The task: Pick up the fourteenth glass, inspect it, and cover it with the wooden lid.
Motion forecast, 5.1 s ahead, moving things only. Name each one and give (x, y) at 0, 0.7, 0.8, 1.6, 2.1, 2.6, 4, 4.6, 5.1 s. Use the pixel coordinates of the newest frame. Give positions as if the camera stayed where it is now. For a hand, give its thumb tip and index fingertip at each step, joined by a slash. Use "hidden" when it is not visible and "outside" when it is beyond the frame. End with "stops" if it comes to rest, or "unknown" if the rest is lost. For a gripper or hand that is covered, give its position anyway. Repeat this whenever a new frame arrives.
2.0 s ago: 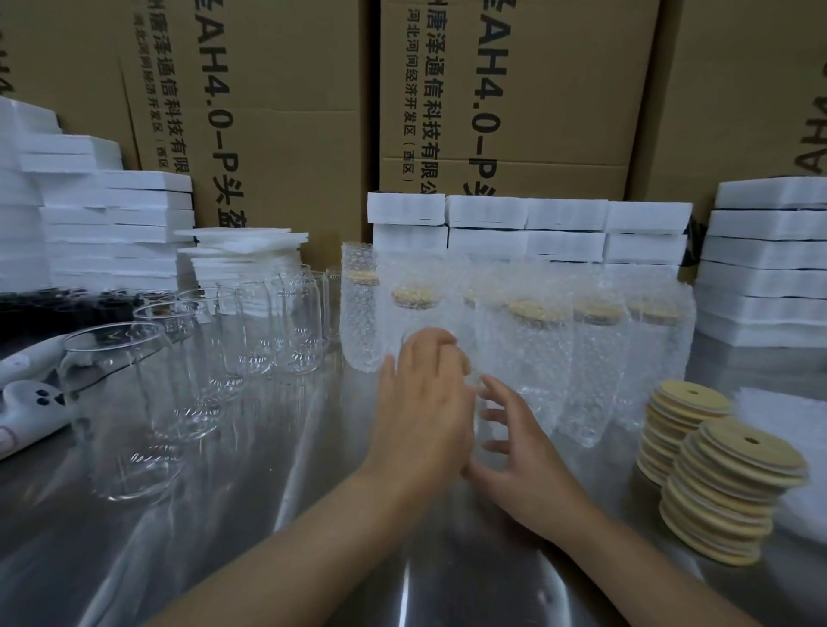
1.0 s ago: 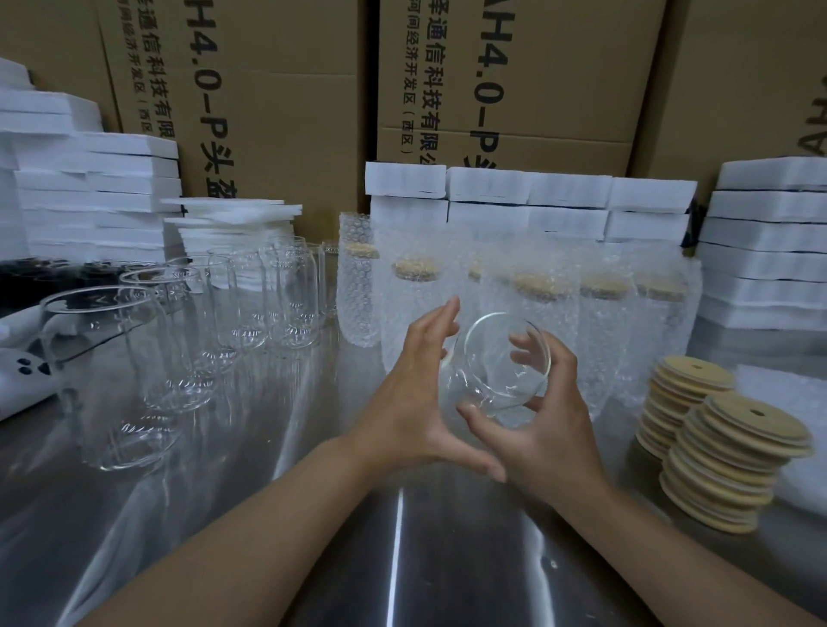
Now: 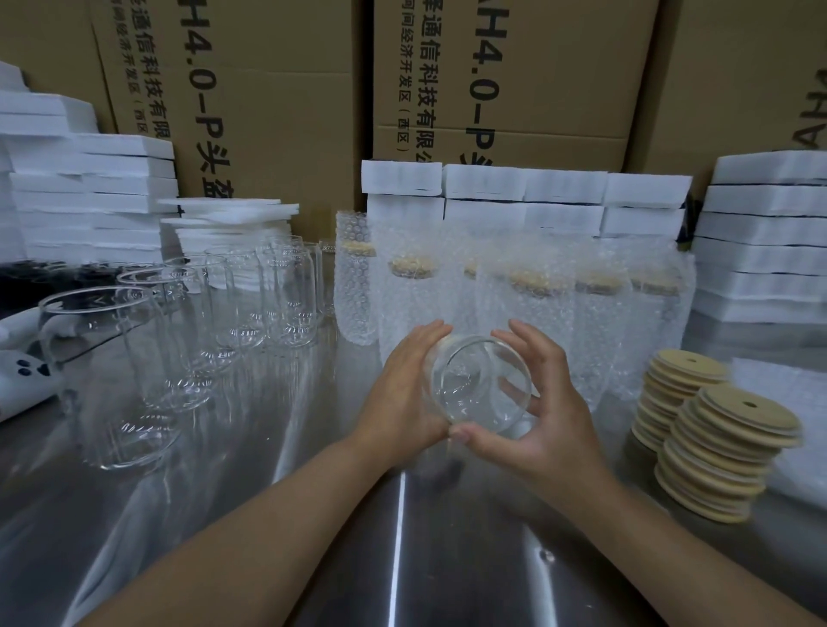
clear drinking glass: (476, 385) (484, 386) (486, 386) (489, 384) (485, 375) (474, 369) (485, 392) (496, 394) (498, 397)
left hand: (473, 421)/(447, 327) (472, 408)/(457, 332) (476, 403)/(457, 332) (478, 421)/(454, 335) (481, 418)/(449, 330) (481, 414)/(442, 333) (439, 347)/(498, 397) (455, 355)/(505, 413) (456, 359)/(502, 416)
right hand: (449, 443)/(502, 319) (462, 419)/(504, 344) (466, 415)/(508, 343) (550, 338)/(516, 343) (534, 347)/(506, 329) (484, 394)/(490, 324) (451, 430)/(487, 337) (467, 416)/(496, 341) (485, 392)/(500, 344)

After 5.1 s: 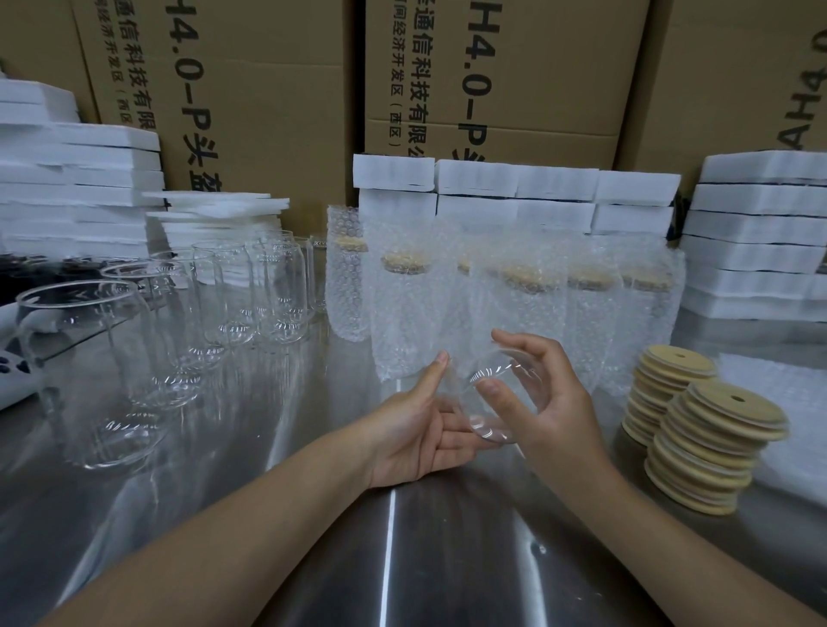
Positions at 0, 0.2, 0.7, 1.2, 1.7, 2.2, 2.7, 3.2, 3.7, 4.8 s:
clear drinking glass: (491, 393) (492, 392) (492, 393) (489, 393) (473, 380) (487, 385) (492, 391) (489, 387) (513, 380) (547, 365)
left hand: (448, 355)/(495, 412) (449, 355)/(496, 414) (449, 355)/(495, 413) (448, 353)/(498, 411) (481, 371)/(467, 340) (479, 381)/(472, 357) (505, 414)/(479, 356) (497, 399)/(478, 368) (481, 376)/(496, 377) (513, 412)/(520, 403)
right hand: (478, 387)/(494, 340) (490, 377)/(494, 340) (503, 357)/(496, 336) (529, 350)/(495, 336) (489, 370)/(486, 325) (496, 360)/(517, 305) (506, 360)/(518, 308) (495, 348)/(517, 311) (515, 358)/(549, 304) (545, 337)/(588, 302)

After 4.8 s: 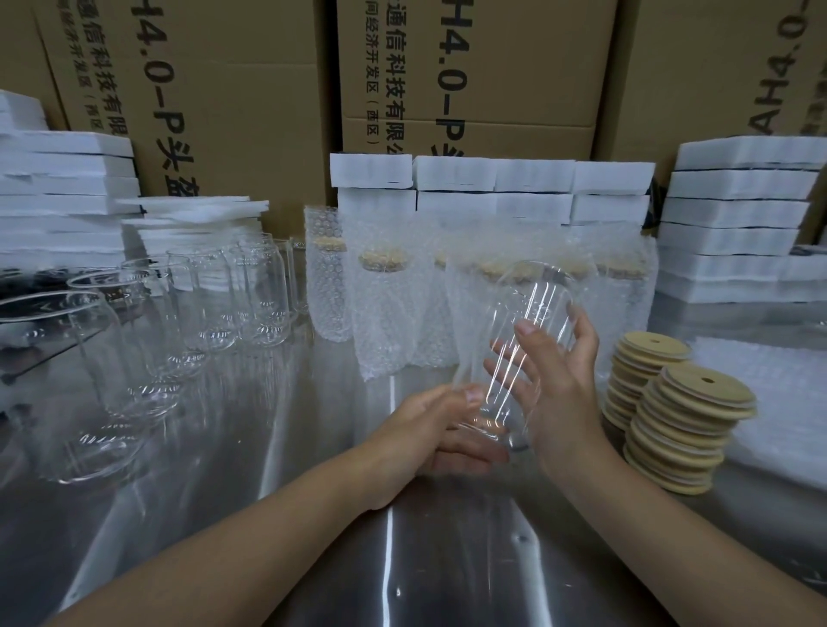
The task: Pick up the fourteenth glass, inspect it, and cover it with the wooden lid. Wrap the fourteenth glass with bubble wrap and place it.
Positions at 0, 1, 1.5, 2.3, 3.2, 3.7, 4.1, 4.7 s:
clear drinking glass: (522, 356) (460, 348) (446, 344) (478, 364) (510, 391) (502, 383) (466, 345) (439, 330)
round wooden lid: (708, 385) (708, 385) (686, 384) (634, 321) (566, 327) (549, 315) (476, 276) (433, 260)
bubble wrap bag: (778, 394) (778, 394) (778, 394) (778, 394) (778, 394) (778, 394) (778, 394) (805, 400)
left hand: (489, 404)/(498, 395) (479, 410)/(469, 371) (481, 404)/(447, 356) (491, 438)/(458, 361) (504, 474)/(489, 380) (506, 464)/(479, 371) (499, 421)/(447, 335) (482, 402)/(428, 331)
right hand: (518, 329)/(562, 292) (502, 322)/(500, 301) (618, 373)/(670, 338) (621, 265)/(639, 311) (571, 300)/(543, 278) (529, 296)/(521, 275) (537, 243)/(517, 212) (753, 398)/(775, 398)

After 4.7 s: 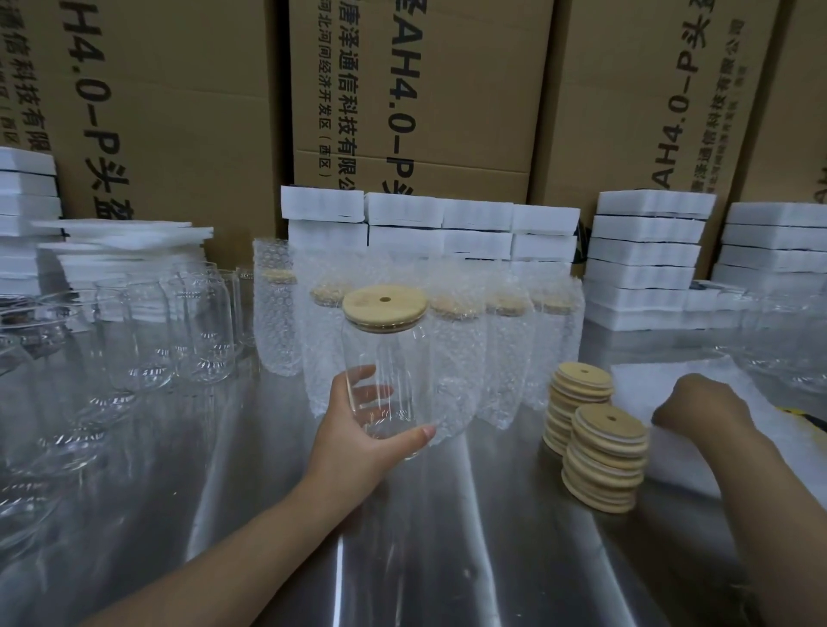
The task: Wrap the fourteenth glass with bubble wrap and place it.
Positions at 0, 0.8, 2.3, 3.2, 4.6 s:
clear drinking glass: (390, 368) (354, 354) (358, 366) (339, 358) (360, 368)
round wooden lid: (385, 305) (336, 293) (321, 292) (288, 286) (318, 297)
bubble wrap bag: (704, 420) (469, 468) (458, 439) (457, 453) (457, 454)
left hand: (433, 439)/(380, 368) (414, 411)/(353, 347) (395, 399)/(389, 373) (374, 384)/(366, 360) (387, 383)/(396, 376)
right hand: (666, 420)/(682, 418) (392, 421)/(405, 431) (423, 426)/(412, 439) (376, 499)/(377, 455) (398, 460)/(394, 422)

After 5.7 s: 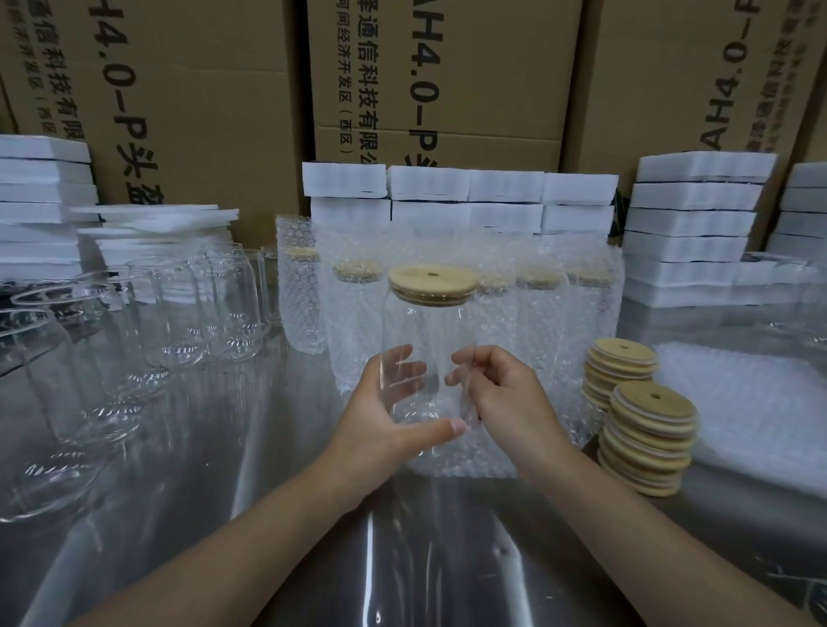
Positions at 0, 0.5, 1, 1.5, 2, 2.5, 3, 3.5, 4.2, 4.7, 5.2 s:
clear drinking glass: (428, 362) (444, 373) (448, 379) (441, 389) (484, 357) (477, 363) (479, 361) (484, 346) (429, 380) (398, 382) (470, 349)
round wooden lid: (433, 281) (454, 295) (464, 290) (449, 297) (512, 272) (488, 275) (487, 276) (535, 268) (431, 303) (377, 301) (496, 251)
bubble wrap bag: (485, 420) (491, 445) (491, 445) (491, 445) (476, 422) (468, 421) (470, 419) (468, 432) (438, 438) (409, 404) (471, 346)
left hand: (464, 433)/(419, 345) (465, 458)/(435, 356) (468, 443)/(439, 365) (361, 335)/(397, 333) (412, 375)/(415, 391) (402, 387)/(416, 368) (400, 394)/(418, 361) (495, 459)/(419, 310) (470, 419)/(403, 321) (403, 346)/(350, 298) (483, 455)/(435, 341)
right hand: (464, 368)/(450, 360) (411, 403)/(444, 328) (428, 378)/(447, 333) (422, 377)/(437, 343) (462, 347)/(488, 316) (456, 353)/(487, 315) (458, 355)/(491, 312) (482, 323)/(500, 309) (444, 361)/(446, 328) (384, 458)/(429, 340) (433, 382)/(482, 317)

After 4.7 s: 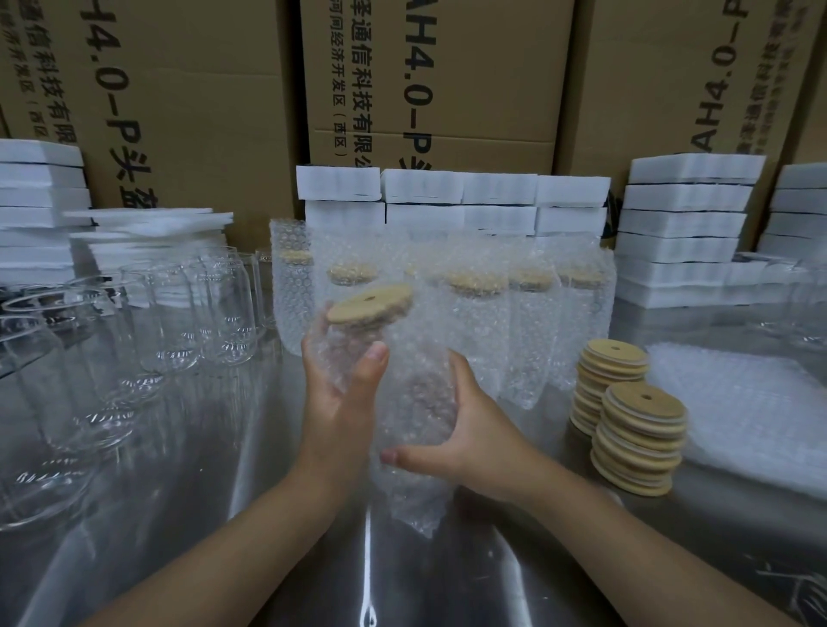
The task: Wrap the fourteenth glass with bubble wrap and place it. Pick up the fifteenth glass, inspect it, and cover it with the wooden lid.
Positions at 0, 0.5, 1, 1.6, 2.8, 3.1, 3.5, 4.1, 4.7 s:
clear drinking glass: (390, 385) (463, 352) (454, 361) (428, 353) (297, 325) stops
round wooden lid: (370, 305) (487, 255) (470, 275) (437, 279) (293, 269) stops
bubble wrap bag: (401, 407) (463, 349) (454, 348) (431, 331) (295, 310) stops
clear drinking glass: (71, 370) (71, 370) (71, 370) (71, 370) (71, 370) (71, 370) (71, 370) (50, 376) (183, 379)
left hand: (396, 350)/(343, 302) (476, 457)/(429, 344) (476, 457)/(432, 360) (466, 424)/(393, 334) (321, 348)/(265, 329) (321, 355)/(273, 332) (348, 387)/(312, 376) (134, 326)/(106, 279) (224, 315)/(229, 272)
right hand: (377, 462)/(423, 343) (426, 385)/(474, 319) (421, 377)/(461, 320) (428, 361)/(451, 302) (384, 414)/(383, 391) (388, 412)/(389, 395) (415, 403)/(423, 413) (422, 410)/(449, 440) (419, 415)/(444, 443)

